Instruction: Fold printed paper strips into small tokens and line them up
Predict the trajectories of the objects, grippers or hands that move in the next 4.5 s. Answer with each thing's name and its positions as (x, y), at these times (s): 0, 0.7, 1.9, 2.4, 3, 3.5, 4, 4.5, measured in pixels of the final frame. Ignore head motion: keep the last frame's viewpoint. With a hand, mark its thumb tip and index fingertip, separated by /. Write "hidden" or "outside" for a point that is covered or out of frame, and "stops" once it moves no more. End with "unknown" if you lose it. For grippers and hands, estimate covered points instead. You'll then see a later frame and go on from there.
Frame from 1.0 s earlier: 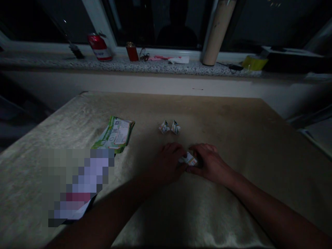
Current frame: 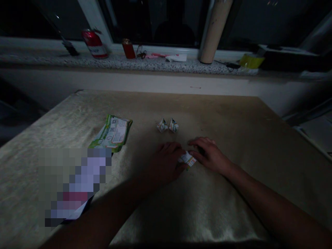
left hand: (187, 165)/(187, 156) (187, 165)/(187, 156) (187, 168)/(186, 164) (185, 164)/(182, 162) (182, 156)/(179, 158) (182, 152)/(178, 153) stops
right hand: (191, 154)/(189, 147) (195, 164)/(191, 158) (194, 167)/(191, 162) (195, 162)/(192, 162) (195, 156)/(195, 157) (193, 153)/(194, 156) stops

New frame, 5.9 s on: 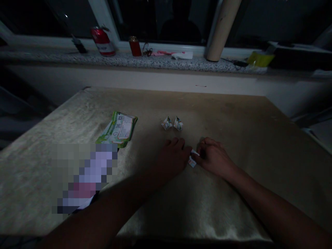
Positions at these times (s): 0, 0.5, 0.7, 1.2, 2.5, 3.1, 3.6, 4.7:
left hand: (189, 154)/(189, 153) (189, 154)/(189, 152) (189, 155)/(189, 152) (189, 155)/(189, 152) (190, 162)/(196, 159) (190, 156)/(195, 149) (190, 154)/(187, 155) (188, 152)/(187, 158)
right hand: (194, 154)/(198, 156) (195, 153)/(199, 157) (197, 155)/(199, 158) (199, 154)/(201, 158) (202, 165)/(201, 165) (200, 156)/(202, 162) (200, 154)/(200, 159) (201, 156)/(200, 157)

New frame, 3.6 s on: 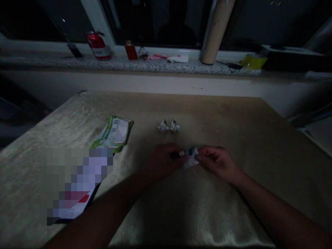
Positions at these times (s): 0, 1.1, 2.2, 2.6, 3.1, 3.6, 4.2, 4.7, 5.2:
small folded printed paper: (191, 157) (191, 157) (193, 158) (193, 155) (195, 154) (193, 148) (194, 149) stops
left hand: (186, 157)/(183, 158) (184, 156)/(183, 161) (186, 162)/(191, 149) (186, 158)/(189, 155) (187, 159)/(190, 155) (186, 153)/(187, 153) (188, 152)/(185, 155) (189, 153)/(183, 151) (190, 152)/(190, 160)
right hand: (196, 158)/(196, 162) (197, 159)/(197, 161) (200, 158)/(197, 152) (202, 163)/(199, 155) (202, 160)/(200, 156) (202, 154)/(202, 154) (201, 151)/(203, 156) (200, 152)/(205, 158) (197, 154)/(204, 157)

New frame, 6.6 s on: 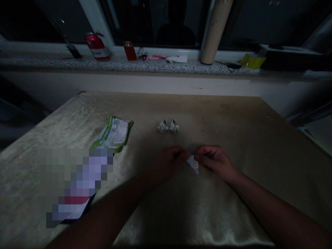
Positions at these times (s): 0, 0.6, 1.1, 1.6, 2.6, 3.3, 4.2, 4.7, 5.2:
small folded printed paper: (193, 163) (192, 152) (191, 154) (191, 154) (189, 158) (192, 153) (194, 149) (195, 147) (193, 152)
left hand: (189, 153)/(186, 162) (190, 155)/(190, 157) (189, 156)/(189, 159) (189, 155)/(188, 158) (185, 151)/(185, 154) (189, 154)/(189, 159) (193, 159)/(191, 165) (194, 160)/(192, 167) (191, 155)/(192, 153)
right hand: (195, 156)/(198, 161) (198, 150)/(197, 156) (196, 153)/(196, 158) (197, 154)/(196, 158) (196, 157)/(196, 162) (197, 153)/(197, 158) (200, 150)/(199, 155) (202, 148)/(201, 154) (199, 150)/(199, 156)

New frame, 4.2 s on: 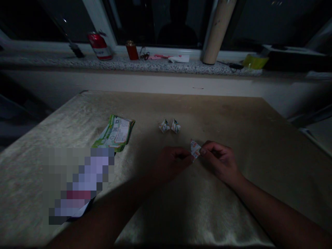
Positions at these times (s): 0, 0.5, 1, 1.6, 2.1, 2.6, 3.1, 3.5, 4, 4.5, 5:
small folded printed paper: (195, 149) (197, 147) (195, 152) (195, 157) (192, 153) (192, 153) (192, 157) (191, 154) (192, 155) (193, 155) (197, 156)
left hand: (194, 159)/(192, 165) (196, 160)/(193, 167) (193, 155)/(193, 153) (195, 158)/(195, 152) (194, 155)/(195, 153) (195, 157)/(197, 154) (194, 158)/(197, 154) (195, 159)/(197, 156) (193, 160)/(195, 157) (192, 160)/(196, 154) (195, 161)/(199, 151)
right hand: (201, 150)/(201, 155) (203, 148)/(203, 154) (201, 150)/(200, 156) (196, 153)/(195, 160) (194, 159)/(195, 159) (195, 158)/(196, 160) (198, 154)/(195, 159) (196, 159)/(195, 161) (196, 163)/(193, 164) (198, 159)/(195, 163) (197, 157)/(194, 154)

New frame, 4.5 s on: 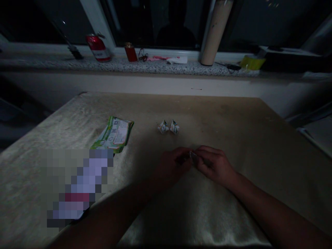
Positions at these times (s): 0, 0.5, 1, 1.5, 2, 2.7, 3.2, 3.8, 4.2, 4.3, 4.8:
small folded printed paper: (192, 156) (196, 157) (196, 158) (197, 163) (190, 153) (189, 156) (188, 155) (187, 157) (187, 158) (187, 158) (190, 158)
left hand: (191, 161)/(194, 155) (194, 162)/(198, 152) (193, 155)/(194, 155) (196, 162)/(195, 163) (188, 151)/(189, 152) (193, 155)/(191, 156) (192, 170)/(189, 147) (189, 165)/(189, 152) (190, 165)/(189, 154) (190, 165)/(189, 153) (188, 165)/(190, 163)
right hand: (196, 159)/(194, 163) (196, 157)/(192, 154) (196, 157)/(194, 155) (192, 163)/(196, 161) (194, 161)/(192, 158) (196, 156)/(196, 165) (196, 153)/(196, 162) (192, 156)/(193, 160) (193, 158)/(191, 158) (193, 159)/(190, 159) (194, 154)/(194, 154)

